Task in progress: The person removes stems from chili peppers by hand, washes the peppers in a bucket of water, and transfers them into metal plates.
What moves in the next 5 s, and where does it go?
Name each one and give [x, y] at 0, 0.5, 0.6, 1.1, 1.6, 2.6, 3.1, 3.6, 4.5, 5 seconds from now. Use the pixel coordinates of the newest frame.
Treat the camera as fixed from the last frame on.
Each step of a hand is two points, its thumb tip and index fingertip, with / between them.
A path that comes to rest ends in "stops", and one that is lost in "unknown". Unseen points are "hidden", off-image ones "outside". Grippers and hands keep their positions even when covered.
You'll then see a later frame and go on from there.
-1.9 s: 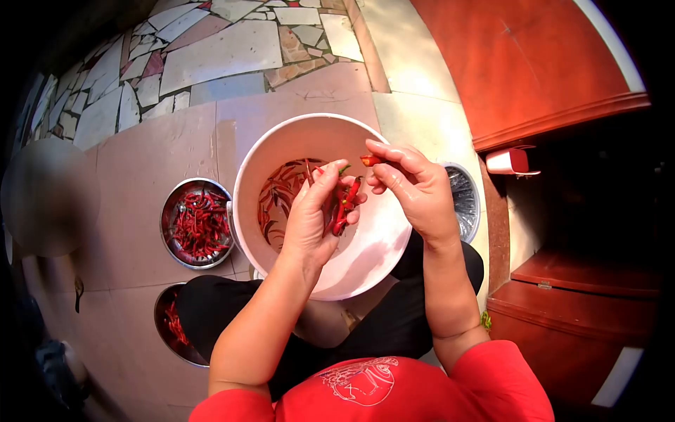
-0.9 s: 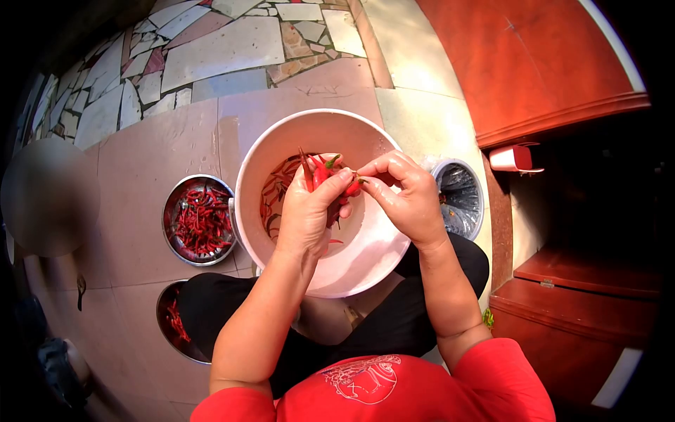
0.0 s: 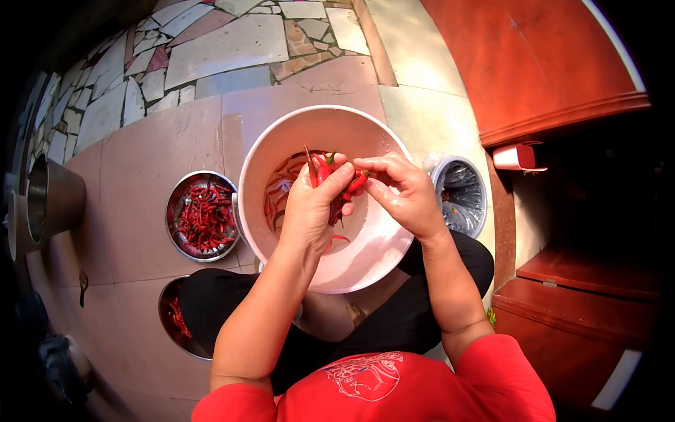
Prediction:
bunch of red chili peppers: [334, 184] [342, 187] [345, 188] [313, 169] [295, 187] [334, 179] [341, 176] [336, 180] [327, 170] [340, 179]
left hand: [346, 164]/[340, 158] [347, 164]/[344, 159] [352, 162]/[350, 160] [314, 153]/[314, 151] [261, 158]/[284, 149] [313, 145]/[329, 147] [356, 162]/[352, 152] [349, 156]/[349, 150] [350, 162]/[337, 149] [359, 164]/[354, 154]
right hand: [369, 181]/[364, 163] [448, 182]/[449, 159] [412, 175]/[405, 156] [366, 138]/[354, 124] [149, 308]/[131, 276] [370, 167]/[368, 160] [386, 149]/[381, 140] [384, 156]/[372, 140] [430, 154]/[415, 150] [415, 164]/[409, 150]

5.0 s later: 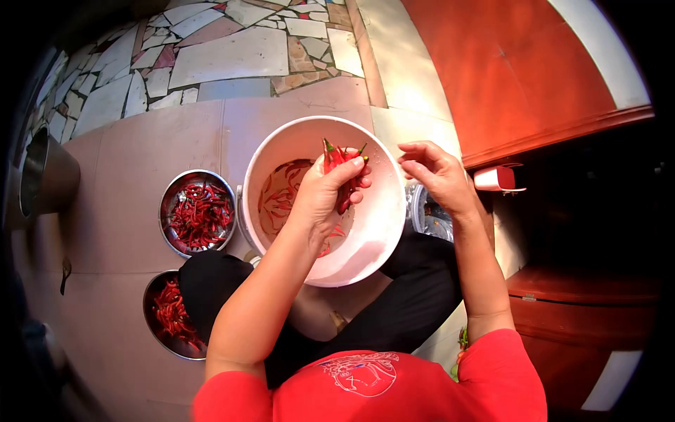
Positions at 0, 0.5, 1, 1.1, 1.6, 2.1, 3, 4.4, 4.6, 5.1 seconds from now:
bunch of red chili peppers: [344, 172] [314, 148] [328, 171] [335, 171] [351, 182] [335, 171] [348, 171] [349, 157] [342, 158] [339, 164]
left hand: [361, 159]/[356, 152] [332, 147]/[327, 146] [330, 146]/[334, 150] [326, 147]/[343, 149] [327, 148]/[365, 152] [307, 150]/[341, 135] [328, 151]/[356, 140] [269, 142]/[317, 119] [274, 142]/[322, 124] [303, 141]/[337, 128]
right hand: [405, 165]/[401, 154] [203, 308]/[184, 301] [384, 125]/[380, 107] [387, 130]/[381, 120] [382, 168]/[378, 158] [350, 209]/[353, 180] [412, 142]/[392, 126] [407, 148]/[375, 126] [407, 150]/[372, 124] [425, 161]/[401, 117]

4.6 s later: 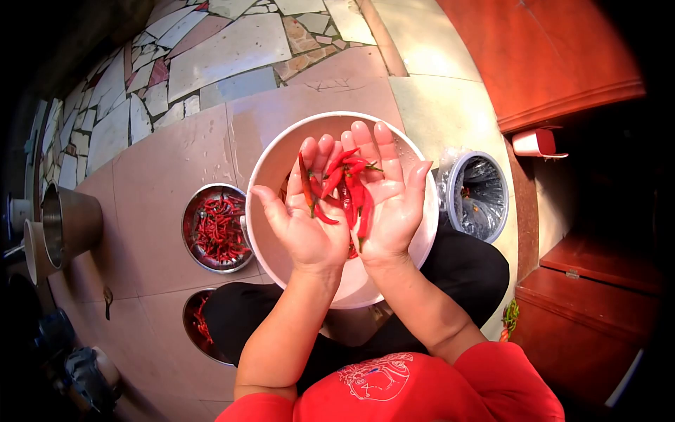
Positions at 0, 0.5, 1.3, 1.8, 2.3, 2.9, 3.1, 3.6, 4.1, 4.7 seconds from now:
bunch of red chili peppers: [342, 187] [340, 192] [329, 187] [331, 190] [330, 188] [333, 192] [335, 194] [323, 190] [330, 188] [318, 184]
long red chili pepper: hidden hidden hidden [369, 191] [394, 189] [372, 165] [370, 172] [350, 156] [357, 152] [350, 151]
left hand: [252, 185]/[310, 142] [290, 169]/[330, 144] [285, 170]/[325, 134] [295, 172]/[321, 135] [297, 173]/[327, 138] [298, 174]/[330, 143] [298, 173]/[333, 144] [287, 173]/[319, 138] [287, 172]/[318, 139] [284, 176]/[313, 137]
right hand: [429, 161]/[377, 128] [451, 197]/[413, 124] [337, 221]/[352, 175] [360, 193]/[368, 152] [401, 177]/[392, 141] [371, 172]/[374, 146] [368, 173]/[371, 149] [343, 197]/[352, 186] [366, 183]/[362, 182] [336, 217]/[321, 205]

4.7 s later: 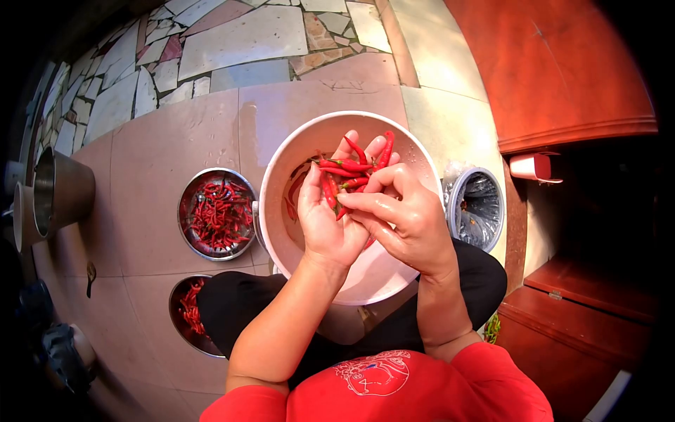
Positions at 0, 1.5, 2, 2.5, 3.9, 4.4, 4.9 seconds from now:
bunch of red chili peppers: [351, 176] [324, 188] [322, 189] [203, 214] hidden hidden hidden
long red chili pepper: [386, 150] [363, 159] [365, 172] [330, 163] [352, 321] hidden hidden
left hand: [318, 164]/[353, 131] [296, 173]/[331, 141] [286, 173]/[320, 143] [177, 211]/[190, 188] [359, 320]/[372, 300] [204, 327]/[197, 329] [309, 259]/[302, 208]
right hand: [366, 210]/[358, 196] [337, 206]/[334, 191] [381, 177]/[364, 181] [344, 179]/[326, 164] [530, 317]/[525, 318] [490, 203]/[492, 187] [359, 208]/[361, 167]

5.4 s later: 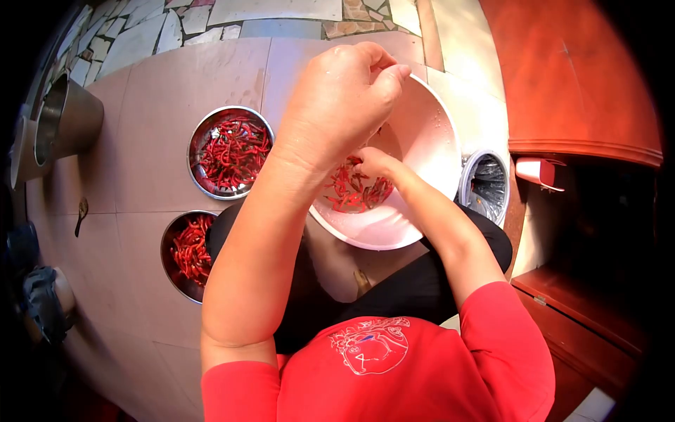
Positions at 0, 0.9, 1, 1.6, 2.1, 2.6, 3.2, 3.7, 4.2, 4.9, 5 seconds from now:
handful of red chili peppers with green stems: hidden hidden hidden [406, 125] [416, 132] [413, 137] [415, 136] [413, 129] [408, 130] [420, 138] [420, 139]
green chili stem: hidden hidden hidden hidden hidden hidden [434, 151] [434, 144] [507, 144] hidden hidden
left hand: [403, 72]/[385, 66] [394, 83]/[379, 80] [391, 85]/[376, 83] [401, 62]/[397, 75] [380, 106]/[412, 92] [383, 113]/[414, 95] [384, 114]/[424, 100] [375, 105]/[419, 88] [375, 107]/[412, 89] [389, 116]/[432, 108] [392, 117]/[432, 109]
right hand: [354, 170]/[347, 156] [338, 145]/[340, 131] [343, 162]/[341, 148] [418, 108]/[404, 92] [471, 137]/[433, 108] [499, 132]/[461, 102] [507, 110]/[488, 90] [443, 156]/[450, 146] [518, 156]/[523, 158] [435, 165]/[439, 149] [436, 165]/[439, 148]

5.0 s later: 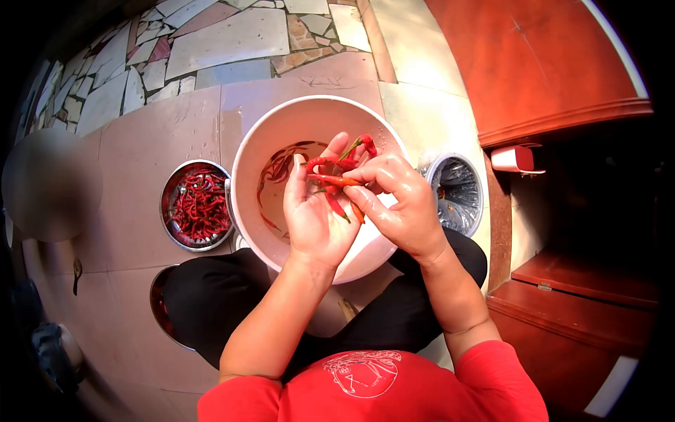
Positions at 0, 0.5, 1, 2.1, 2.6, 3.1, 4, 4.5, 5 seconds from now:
handful of red chili peppers with green stems: [334, 171] [330, 173] [322, 168] [315, 168] [335, 175] [337, 182] [271, 180] [163, 208] [263, 194]
small orange chili pepper: [358, 212] [352, 206] [344, 200] [341, 199] [421, 144] [402, 149] [364, 160] [310, 185] [314, 187]
left hand: [298, 156]/[343, 135] [291, 156]/[335, 132] [284, 154]/[326, 127] [272, 156]/[316, 127] [296, 154]/[347, 138] [314, 158]/[356, 140] [246, 168]/[273, 133] [147, 213]/[142, 185] [214, 175]/[248, 140]
right hand: [353, 194]/[351, 176] [382, 167]/[374, 153] [382, 178]/[377, 160] [344, 209]/[349, 193] [419, 156]/[407, 129] [411, 159]/[405, 149] [377, 155]/[366, 148] [324, 173]/[310, 165] [317, 169]/[301, 160]

